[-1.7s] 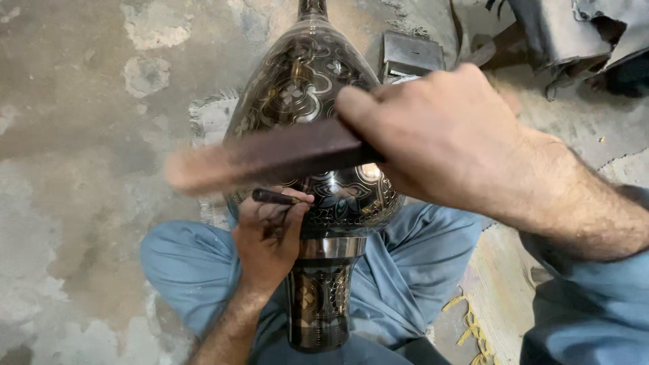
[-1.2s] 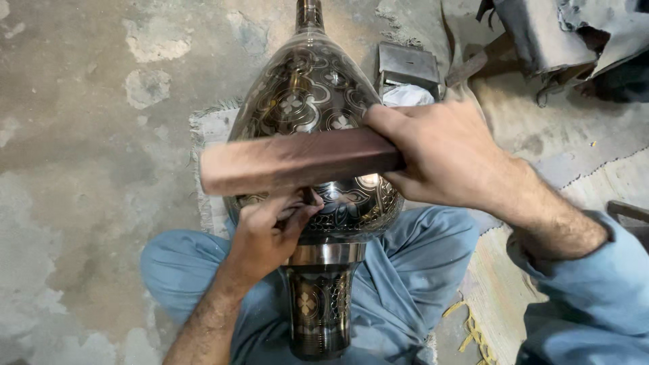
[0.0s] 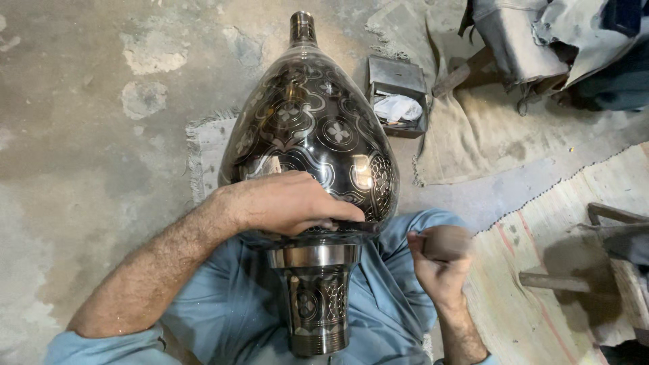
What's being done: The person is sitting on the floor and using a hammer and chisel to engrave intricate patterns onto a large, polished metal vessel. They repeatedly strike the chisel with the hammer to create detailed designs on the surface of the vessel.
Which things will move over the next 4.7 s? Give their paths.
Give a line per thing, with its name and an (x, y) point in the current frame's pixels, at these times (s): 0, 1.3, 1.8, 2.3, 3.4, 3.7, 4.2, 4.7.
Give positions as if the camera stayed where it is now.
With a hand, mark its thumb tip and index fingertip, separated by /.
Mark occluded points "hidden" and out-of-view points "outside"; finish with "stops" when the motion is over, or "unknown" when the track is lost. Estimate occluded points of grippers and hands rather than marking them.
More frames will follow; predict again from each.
wooden mallet stick: (444, 244) (440, 197) (407, 169) (396, 147) (389, 138) (361, 129) (296, 138) (299, 142)
small dark metal chisel: (353, 227) (343, 205) (313, 196) (280, 194) (279, 205) (275, 207) (279, 207) (291, 198)
left hand: (325, 229)/(363, 220) (325, 217)/(349, 196) (311, 218)/(312, 189) (297, 210)/(285, 184) (301, 215)/(283, 199) (300, 216)/(283, 200) (300, 215)/(282, 200) (308, 210)/(296, 198)
right hand: (414, 232)/(426, 231) (419, 211)/(436, 195) (431, 194)/(435, 165) (401, 193)/(410, 148) (386, 135)/(381, 121) (368, 151)/(359, 104) (334, 151)/(323, 107) (322, 141)/(303, 121)

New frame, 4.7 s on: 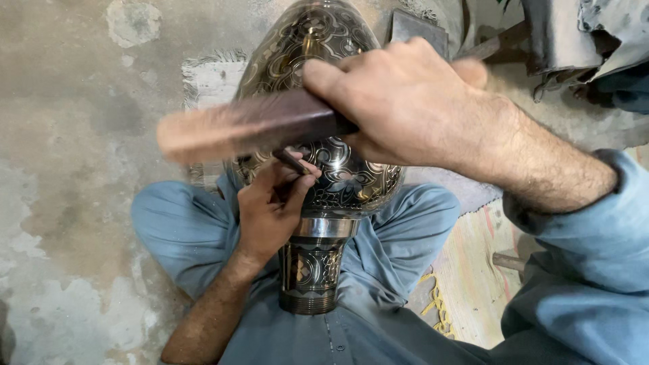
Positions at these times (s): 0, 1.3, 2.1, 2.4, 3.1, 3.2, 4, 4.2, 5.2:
wooden mallet stick: (314, 112) (417, 173) (457, 212) (417, 215) (409, 129) (403, 139) (421, 150) (403, 162) (361, 105)
small dark metal chisel: (294, 163) (339, 177) (357, 198) (358, 203) (320, 166) (314, 168) (340, 157) (348, 161) (313, 157)
left hand: (310, 177)/(299, 164) (323, 193)/(341, 173) (332, 198)/(364, 193) (330, 202)/(363, 199) (314, 186)/(325, 161) (310, 185)/(316, 163) (329, 175)/(339, 142) (331, 179)/(351, 148) (321, 179)/(316, 156)
right hand: (339, 114)/(322, 88) (428, 190)/(434, 165) (409, 207)/(425, 199) (414, 211)/(425, 200) (423, 162)/(428, 124) (424, 145)/(420, 128) (405, 187)/(418, 168) (412, 189)/(426, 171) (418, 134)/(410, 101)

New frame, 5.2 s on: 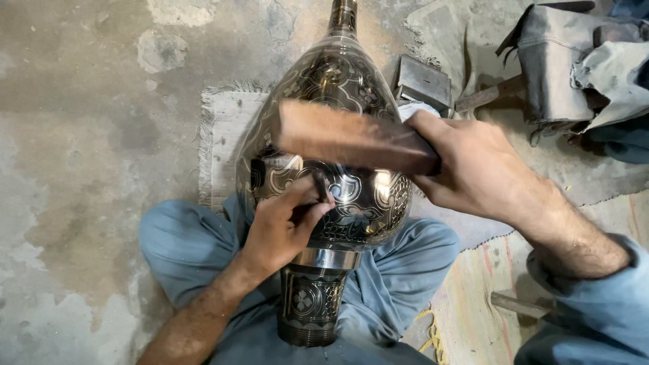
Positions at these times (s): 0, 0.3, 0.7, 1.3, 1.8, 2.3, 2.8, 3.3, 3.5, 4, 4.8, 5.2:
wooden mallet stick: (370, 142) (389, 151) (355, 156) (381, 146) (416, 153) (428, 169) (479, 156) (466, 174) (469, 187) (405, 208) (401, 221) (450, 251)
small dark metal chisel: (321, 187) (307, 195) (307, 206) (321, 189) (342, 188) (351, 195) (351, 196) (350, 201) (350, 203) (361, 203) (365, 212) (367, 228)
left hand: (328, 209)/(324, 186) (322, 208)/(313, 193) (319, 210)/(307, 202) (326, 207)/(323, 190) (337, 210)/(343, 179) (336, 212)/(349, 188) (333, 212)/(351, 184) (332, 215)/(350, 193) (331, 217)/(350, 195) (334, 210)/(365, 195) (341, 215)/(376, 210) (337, 223)/(373, 225)
right hand: (423, 172)/(417, 141) (418, 153)/(404, 129) (352, 152)/(344, 134) (413, 149)/(401, 130) (431, 187)/(427, 154) (420, 190)/(430, 177) (426, 187)/(439, 176) (426, 204)/(442, 191) (440, 210)/(444, 185) (398, 236)/(415, 218) (400, 241)/(415, 233) (410, 241)/(421, 244)

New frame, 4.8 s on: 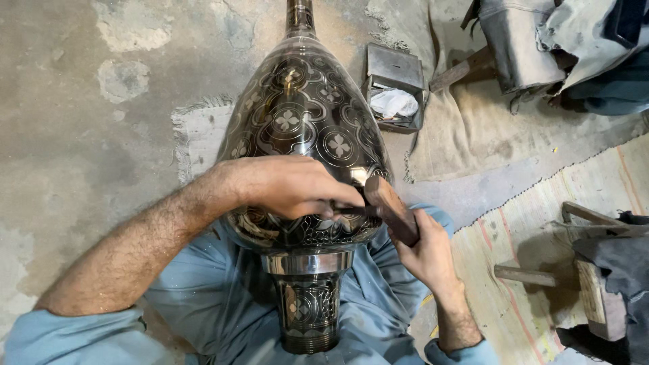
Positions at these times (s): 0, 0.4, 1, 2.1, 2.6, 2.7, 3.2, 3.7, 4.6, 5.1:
wooden mallet stick: (392, 211) (444, 234) (415, 225) (339, 124) (365, 133) (321, 117) (373, 142) (383, 157) (391, 167) (366, 153)
small dark metal chisel: (351, 210) (356, 226) (351, 218) (290, 188) (293, 191) (292, 183) (306, 189) (315, 194) (286, 199) (298, 197)
left hand: (328, 217)/(362, 206) (325, 225)/(362, 222) (326, 220)/(362, 216) (301, 207)/(291, 182) (304, 205)/(292, 189) (305, 204)/(293, 182) (310, 206)/(305, 179) (314, 211)/(316, 185) (303, 213)/(290, 199) (304, 212)/(298, 193)
right hand: (394, 231)/(408, 220) (404, 230)/(415, 231) (408, 232)/(416, 220) (397, 144)/(388, 118) (380, 136)/(359, 110) (375, 138)/(360, 105) (395, 150)/(384, 120) (405, 164)/(403, 137) (406, 180)/(402, 156) (385, 155)/(379, 131)

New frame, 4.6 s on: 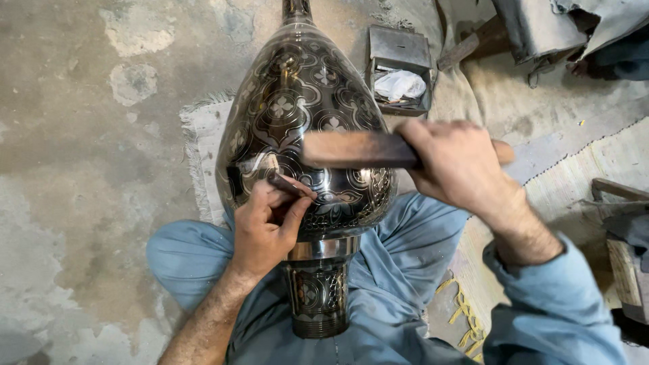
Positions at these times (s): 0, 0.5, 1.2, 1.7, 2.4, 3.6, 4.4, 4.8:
wooden mallet stick: (396, 150) (365, 136) (399, 178) (430, 222) (407, 220) (434, 217) (468, 197) (428, 169)
small dark metal chisel: (290, 188) (302, 185) (330, 192) (353, 214) (350, 213) (354, 214) (341, 197) (327, 185)
left hand: (307, 201)/(294, 188) (309, 200)/(302, 181) (321, 204)/(333, 180) (308, 211)/(361, 207) (302, 209)/(354, 204) (326, 219)/(364, 212) (310, 202)/(351, 189) (316, 202)/(330, 178)
right hand: (412, 162)/(406, 138) (385, 137)/(377, 113) (422, 198)/(426, 166) (414, 227)/(419, 210) (411, 229)/(422, 212) (396, 224)/(409, 211) (409, 208)/(422, 204) (426, 190)/(431, 167)

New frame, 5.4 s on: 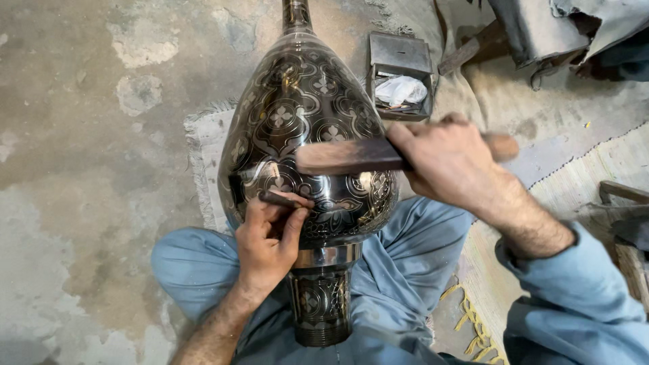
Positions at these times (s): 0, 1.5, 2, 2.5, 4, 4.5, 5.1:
wooden mallet stick: (396, 154) (325, 162) (401, 177) (405, 226) (339, 200) (388, 176) (369, 160)
small dark metal chisel: (284, 201) (295, 205) (329, 201) (348, 224) (242, 201) (304, 199) (319, 197)
left hand: (303, 212)/(287, 196) (304, 215)/(300, 205) (320, 215)/(330, 192) (304, 219)/(353, 214) (272, 225)/(252, 199) (303, 215)/(308, 193) (312, 213)/(314, 195)
right hand: (408, 158)/(399, 139) (360, 150)/(349, 135) (417, 206)/(409, 167) (403, 224)/(418, 210) (370, 204)/(354, 156) (418, 198)/(424, 174) (401, 190)/(403, 152)

